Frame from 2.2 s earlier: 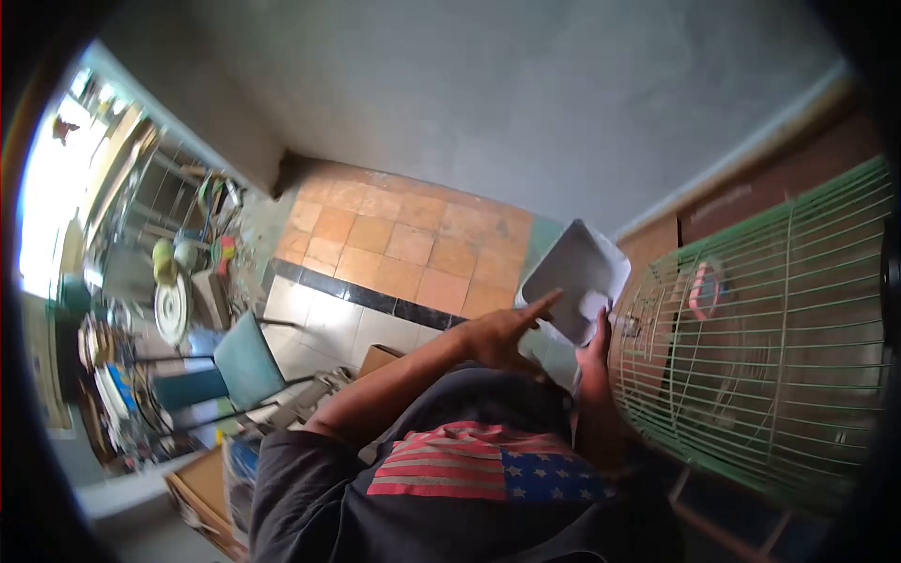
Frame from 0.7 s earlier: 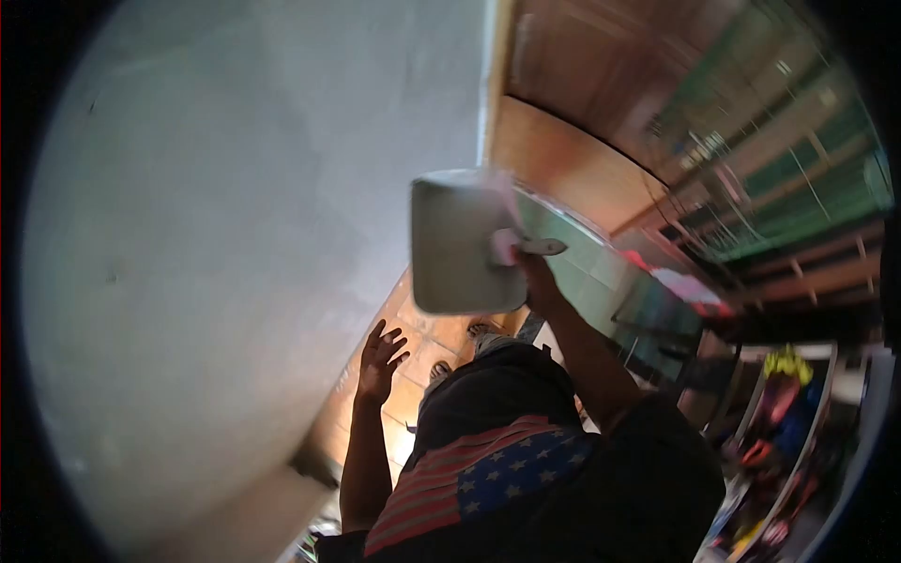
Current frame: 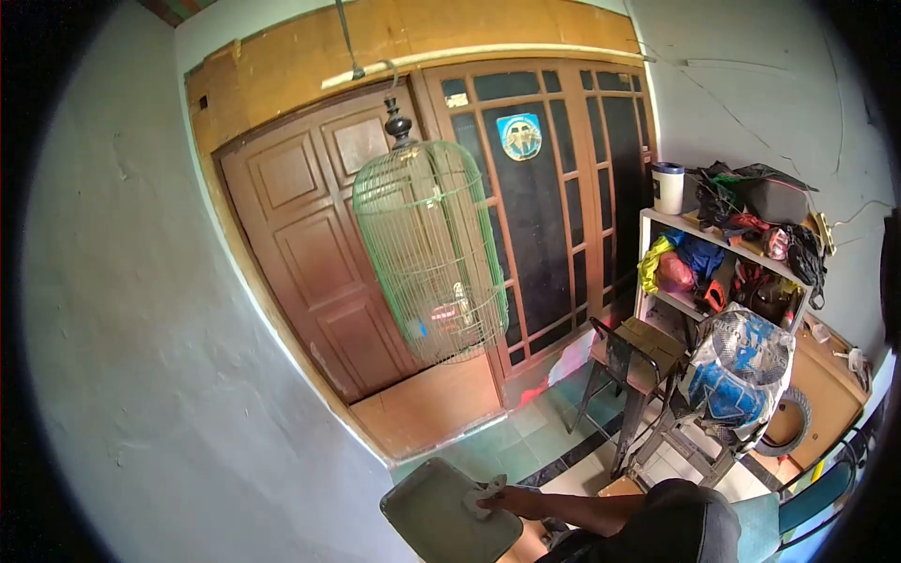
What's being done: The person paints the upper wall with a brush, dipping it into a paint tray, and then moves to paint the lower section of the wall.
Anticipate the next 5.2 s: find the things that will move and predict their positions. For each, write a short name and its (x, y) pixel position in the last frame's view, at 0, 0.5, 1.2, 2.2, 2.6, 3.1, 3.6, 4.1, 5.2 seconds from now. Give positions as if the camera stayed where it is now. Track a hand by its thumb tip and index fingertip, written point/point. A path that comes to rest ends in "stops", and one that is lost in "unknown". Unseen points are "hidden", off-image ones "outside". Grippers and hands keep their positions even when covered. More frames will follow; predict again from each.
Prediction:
gray rectangular paint tray: (445, 515) (460, 501) (487, 498) (493, 499) (485, 543) outside outside outside outside
paint brush: (483, 497) (498, 483) (525, 491) (529, 487) (523, 524) outside outside outside outside
left hand: (404, 530)/(410, 516) (418, 485)/(424, 466) (485, 554)/(498, 541) (508, 480)/(509, 466) outside/(496, 555) outside outside outside outside
right hand: (476, 502)/(475, 501) (490, 487)/(487, 465) (521, 496)/(520, 490) (529, 492)/(525, 490) (524, 529)/(520, 523) outside outside outside outside

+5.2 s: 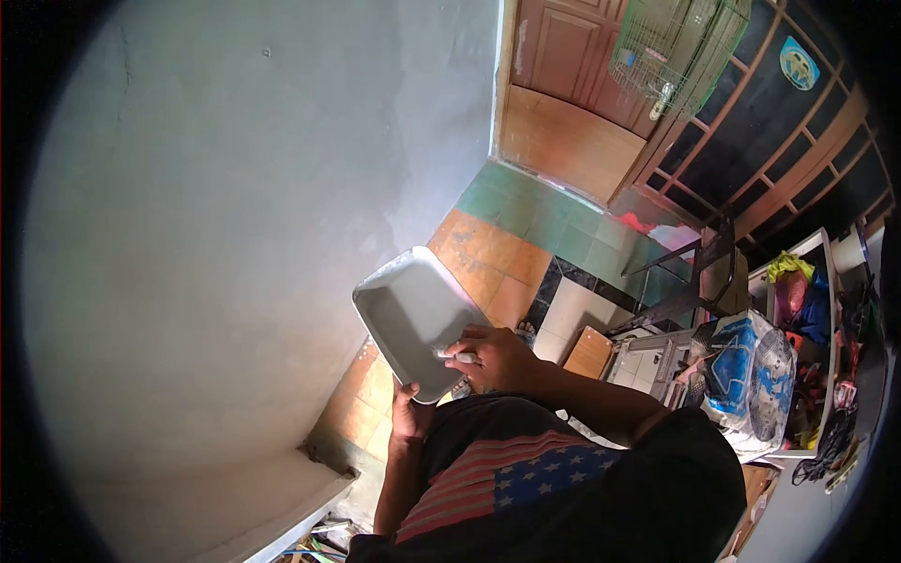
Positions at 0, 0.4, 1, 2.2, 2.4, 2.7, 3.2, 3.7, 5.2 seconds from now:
gray rectangular paint tray: (418, 322) (397, 345) (365, 373) (320, 394) (324, 387) (331, 383) (335, 380) (340, 377) (413, 320)
paint brush: (452, 355) (426, 367) (395, 391) (341, 395) (345, 388) (353, 382) (353, 380) (362, 382) (448, 331)
left hand: (416, 387)/(413, 353) (403, 408)/(396, 377) (374, 433)/(372, 406) (337, 445)/(336, 421) (340, 437)/(341, 414) (345, 432)/(346, 409) unknown
right hand: (452, 366)/(449, 354) (435, 383)/(432, 370) (404, 407)/(393, 394) (362, 411)/(347, 402) (366, 402)/(351, 394) (370, 395)/(355, 385) (371, 393)/(356, 385) (380, 394)/(368, 387) (461, 331)/(460, 325)

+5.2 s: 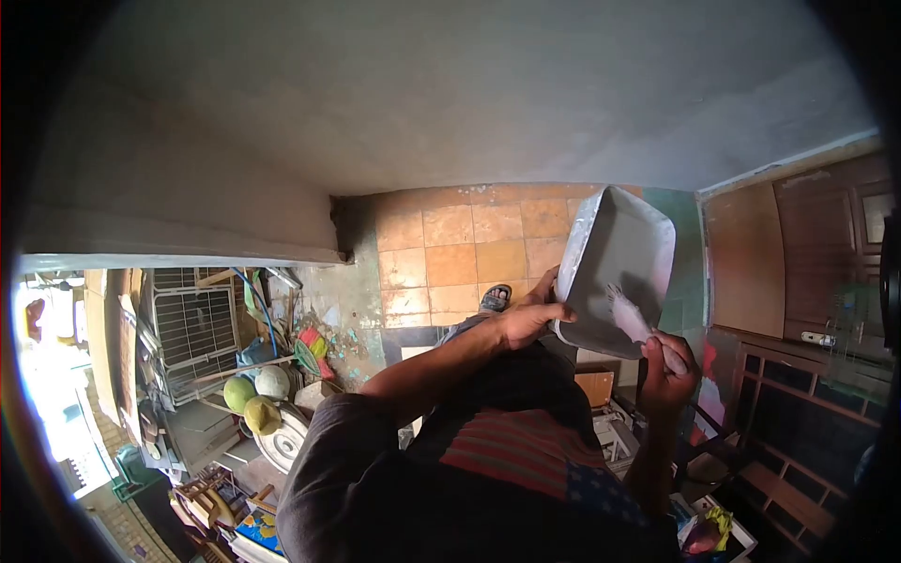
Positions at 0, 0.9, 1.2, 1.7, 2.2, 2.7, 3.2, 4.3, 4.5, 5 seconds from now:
gray rectangular paint tray: (615, 273) (619, 265) (613, 260) (614, 259) (615, 262) (619, 262) (617, 263) (618, 268) (621, 269) (701, 329)
paint brush: (641, 328) (653, 318) (649, 311) (646, 313) (652, 312) (653, 315) (651, 315) (683, 347) (689, 359) (747, 414)
left hand: (572, 316)/(572, 267) (575, 317)/(576, 264) (571, 315)/(572, 263) (573, 313)/(570, 261) (570, 310)/(571, 263) (572, 310)/(574, 266) (568, 309)/(574, 266) (561, 305)/(573, 285) (565, 306)/(575, 293) (668, 350)/(665, 323)
right hand: (651, 343)/(654, 337) (672, 331)/(672, 325) (669, 326)/(669, 321) (669, 324)/(669, 319) (669, 321)/(670, 319) (671, 320)/(673, 320) (665, 316)/(665, 318) (694, 340)/(695, 333) (707, 360)/(703, 352) (754, 414)/(746, 409)

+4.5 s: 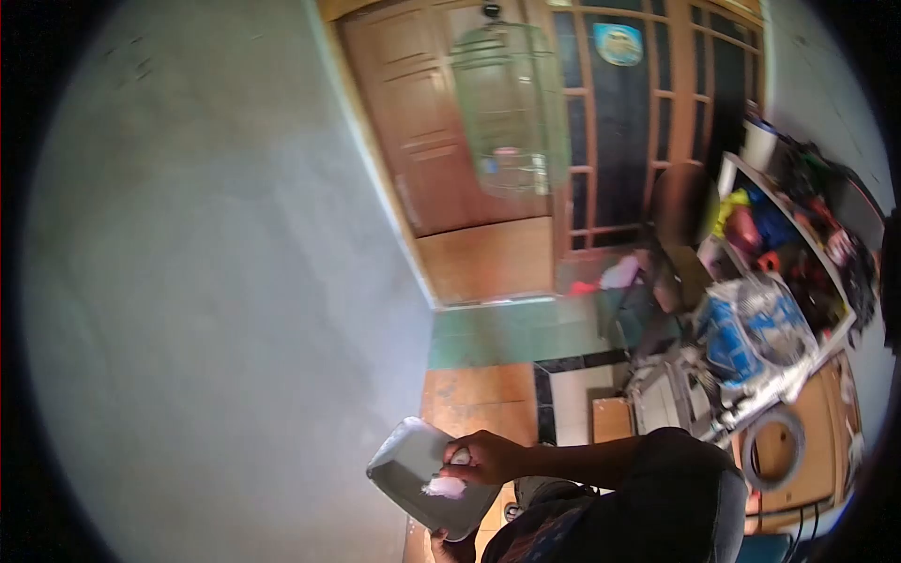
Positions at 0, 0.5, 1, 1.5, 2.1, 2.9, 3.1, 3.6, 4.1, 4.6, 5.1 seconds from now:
gray rectangular paint tray: (429, 479) (489, 396) (517, 331) (481, 311) (460, 287) (484, 306) (488, 322) (494, 333) (501, 336) stops
paint brush: (449, 480) (536, 369) (555, 303) (508, 281) (476, 265) (480, 290) (481, 307) (492, 323) (504, 328) stops
left hand: (442, 525)/(448, 506) (497, 437)/(489, 424) (502, 357)/(508, 350) (472, 333)/(473, 329) (451, 301)/(451, 296) (475, 314)/(472, 312) (480, 331)/(477, 329) (490, 343)/(487, 342) (497, 346)/(490, 347) stops
right hand: (449, 467)/(452, 461) (533, 363)/(536, 365) (556, 311)/(561, 301) (505, 283)/(518, 279) (477, 264)/(481, 266) (481, 288)/(483, 288) (481, 304)/(482, 303) (495, 318)/(495, 318) (506, 329)/(506, 325) (506, 326)/(510, 322) (505, 321)/(510, 319)

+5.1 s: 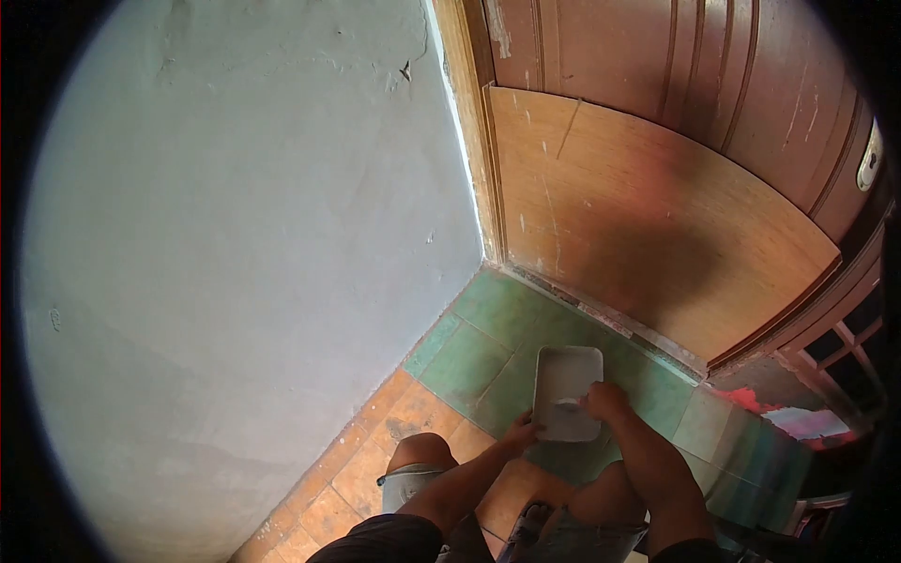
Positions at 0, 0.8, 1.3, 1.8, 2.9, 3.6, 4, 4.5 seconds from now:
paint brush: (572, 403) (576, 384) (577, 372) (583, 382) (573, 388) (576, 393) (584, 387) (607, 394)
left hand: (543, 428)/(538, 408) (571, 411)/(554, 373) (560, 443)/(560, 393) (560, 440)/(573, 404) (498, 466)/(515, 432) (494, 477)/(516, 442) (498, 482)/(518, 445) (499, 482)/(519, 449)
right hand: (579, 401)/(594, 399) (588, 385)/(593, 381) (588, 373)/(597, 366) (594, 386)/(601, 384) (583, 384)/(593, 386) (584, 388)/(594, 392) (596, 382)/(603, 390) (616, 392)/(612, 402)

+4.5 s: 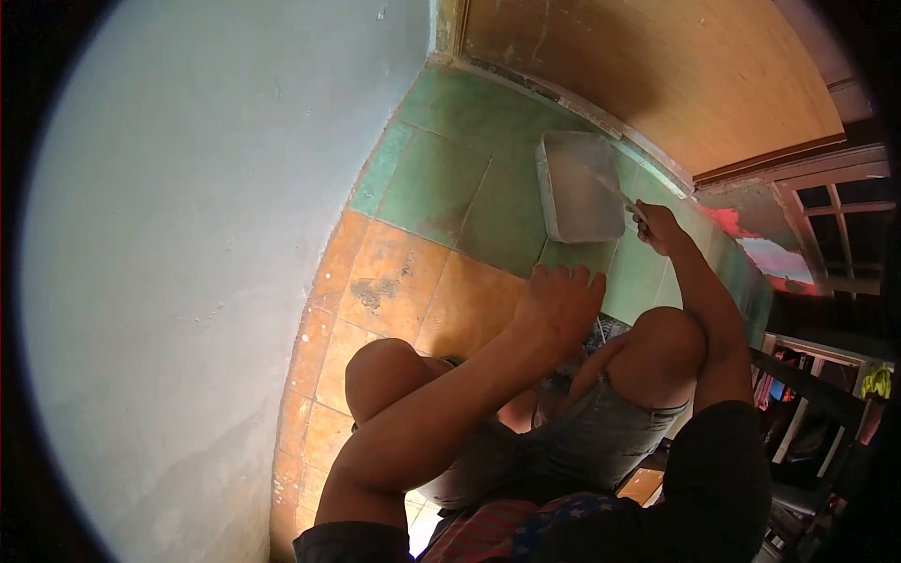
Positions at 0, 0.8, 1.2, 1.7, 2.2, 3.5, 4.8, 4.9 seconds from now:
paint brush: (622, 198) (487, 48) (416, 113) (393, 123) (379, 176) (393, 138) (387, 139) (379, 154)
left hand: (577, 328)/(593, 274) (643, 262)/(619, 159) (524, 192)/(485, 110) (327, 252)/(308, 213) (354, 290)/(336, 260) (334, 317)/(317, 301) (324, 321)/(307, 308) (326, 317)/(308, 304)
right hand: (635, 197)/(628, 208) (519, 52)/(515, 63) (430, 122)/(428, 126) (402, 142)/(400, 156) (387, 194)/(385, 198) (406, 148)/(410, 158) (392, 160)/(393, 165) (384, 174)/(386, 179)

